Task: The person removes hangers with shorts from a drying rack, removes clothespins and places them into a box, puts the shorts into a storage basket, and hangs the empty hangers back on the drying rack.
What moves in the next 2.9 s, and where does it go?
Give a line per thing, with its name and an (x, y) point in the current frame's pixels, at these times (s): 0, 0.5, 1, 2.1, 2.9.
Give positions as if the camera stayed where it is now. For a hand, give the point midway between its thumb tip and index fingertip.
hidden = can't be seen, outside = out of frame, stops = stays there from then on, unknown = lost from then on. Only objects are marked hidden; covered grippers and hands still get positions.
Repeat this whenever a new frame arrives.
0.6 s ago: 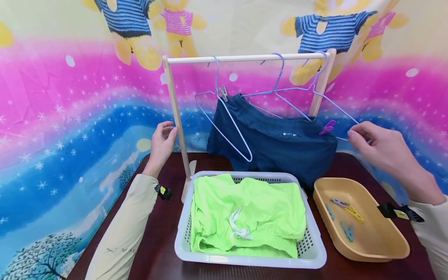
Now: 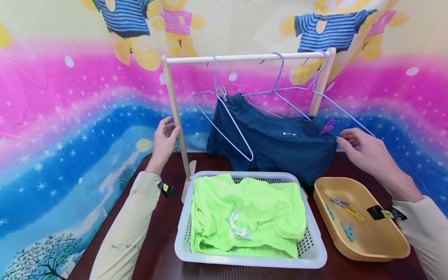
dark blue shorts: (272, 142) (272, 142) (271, 143) (289, 146) (309, 148)
light purple wire hanger: (275, 97) (275, 97) (273, 98) (282, 95) (303, 86)
purple clothespin: (328, 127) (328, 127) (326, 129) (348, 118) (385, 112)
gray clothespin: (222, 94) (222, 94) (224, 95) (231, 100) (242, 87)
right hand: (342, 138) (330, 135) (329, 140) (353, 124) (391, 119)

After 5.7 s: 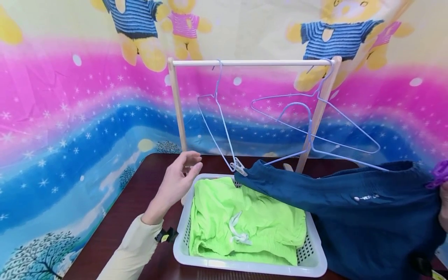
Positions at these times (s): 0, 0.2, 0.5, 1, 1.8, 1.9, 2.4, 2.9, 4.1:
dark blue shorts: hidden (348, 210) (329, 203) (309, 199) (288, 195) (287, 195) (271, 188) (250, 187) (247, 190)
light purple wire hanger: hidden (302, 157) (283, 156) (263, 157) (254, 162) (256, 174) (250, 170) (248, 171) (254, 167)
purple clothespin: hidden (430, 173) (406, 168) (374, 164) (340, 169) (341, 174) (325, 165) (314, 175) (312, 188)
gray clothespin: hidden (234, 168) (217, 169) (203, 169) (188, 169) (187, 173) (176, 178) (168, 177) (176, 164)
left hand: (202, 160) (206, 168) (211, 170) (209, 181) (195, 179) (193, 179) (182, 182) (175, 185) (178, 174)

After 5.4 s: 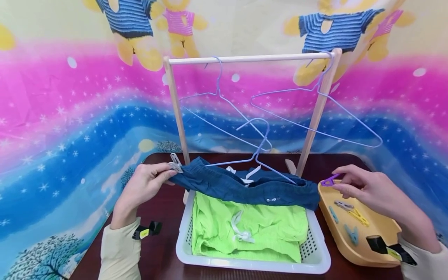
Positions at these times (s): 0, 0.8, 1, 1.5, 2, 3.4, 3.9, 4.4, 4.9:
purple clothespin: (330, 181) (345, 197) (346, 201) (348, 211) (345, 220) stops
right hand: (337, 184) (350, 197) (352, 201) (353, 213) (357, 213) (323, 173) (287, 172) (249, 170) (217, 173)

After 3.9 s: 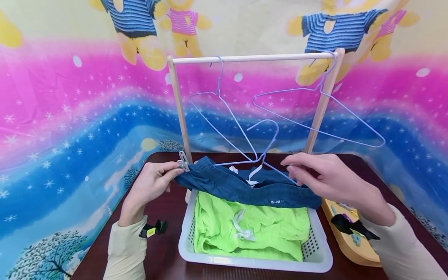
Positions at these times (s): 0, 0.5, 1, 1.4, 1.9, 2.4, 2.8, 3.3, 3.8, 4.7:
light purple wire hanger: (261, 165) (263, 164) (263, 162) (264, 164) (266, 166) (269, 169) (272, 169) (271, 168) (270, 164) (269, 168)
gray clothespin: (183, 162) (185, 162) (186, 162) (186, 162) (187, 162) (193, 167) (192, 170) (199, 164) (228, 168) (303, 175)
right hand: (290, 171) (252, 169) (220, 171) (198, 168) (187, 168) (187, 173) (189, 166) (200, 168) (233, 178) (308, 182)

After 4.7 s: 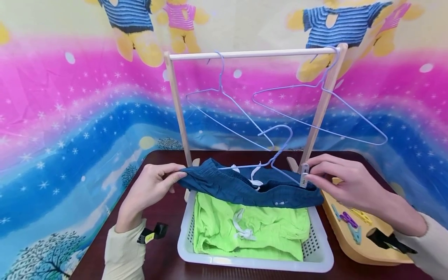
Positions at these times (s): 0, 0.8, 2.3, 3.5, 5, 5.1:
light purple wire hanger: (270, 167) (269, 169) (271, 170) (270, 169) (257, 157) (257, 157)
gray clothespin: (305, 175) (339, 188) (367, 239) (367, 239) hidden hidden
right hand: (310, 182) (342, 184) (371, 232) (336, 189) (310, 177) (309, 177)

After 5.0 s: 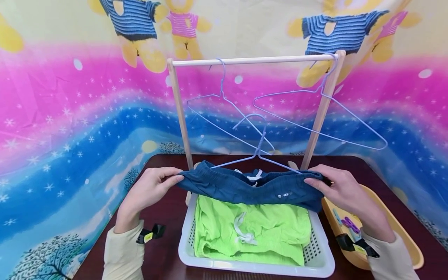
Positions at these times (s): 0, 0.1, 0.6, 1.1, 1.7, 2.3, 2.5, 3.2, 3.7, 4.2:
dark blue shorts: (251, 190) (251, 190) (251, 194) (252, 197) (248, 205) (251, 201) (253, 196) (256, 205) (256, 208) (257, 209)
light purple wire hanger: (257, 160) (257, 160) (254, 160) (248, 169) (239, 185) (239, 183) (239, 182) (240, 183) (244, 186) (244, 186)
left hand: (186, 178) (187, 178) (191, 178) (199, 183) (210, 191) (207, 187) (206, 186) (208, 187) (211, 191) (212, 192)
right hand: (309, 181) (308, 180) (307, 180) (304, 183) (296, 193) (315, 192) (322, 192) (326, 192) (314, 194) (323, 190)

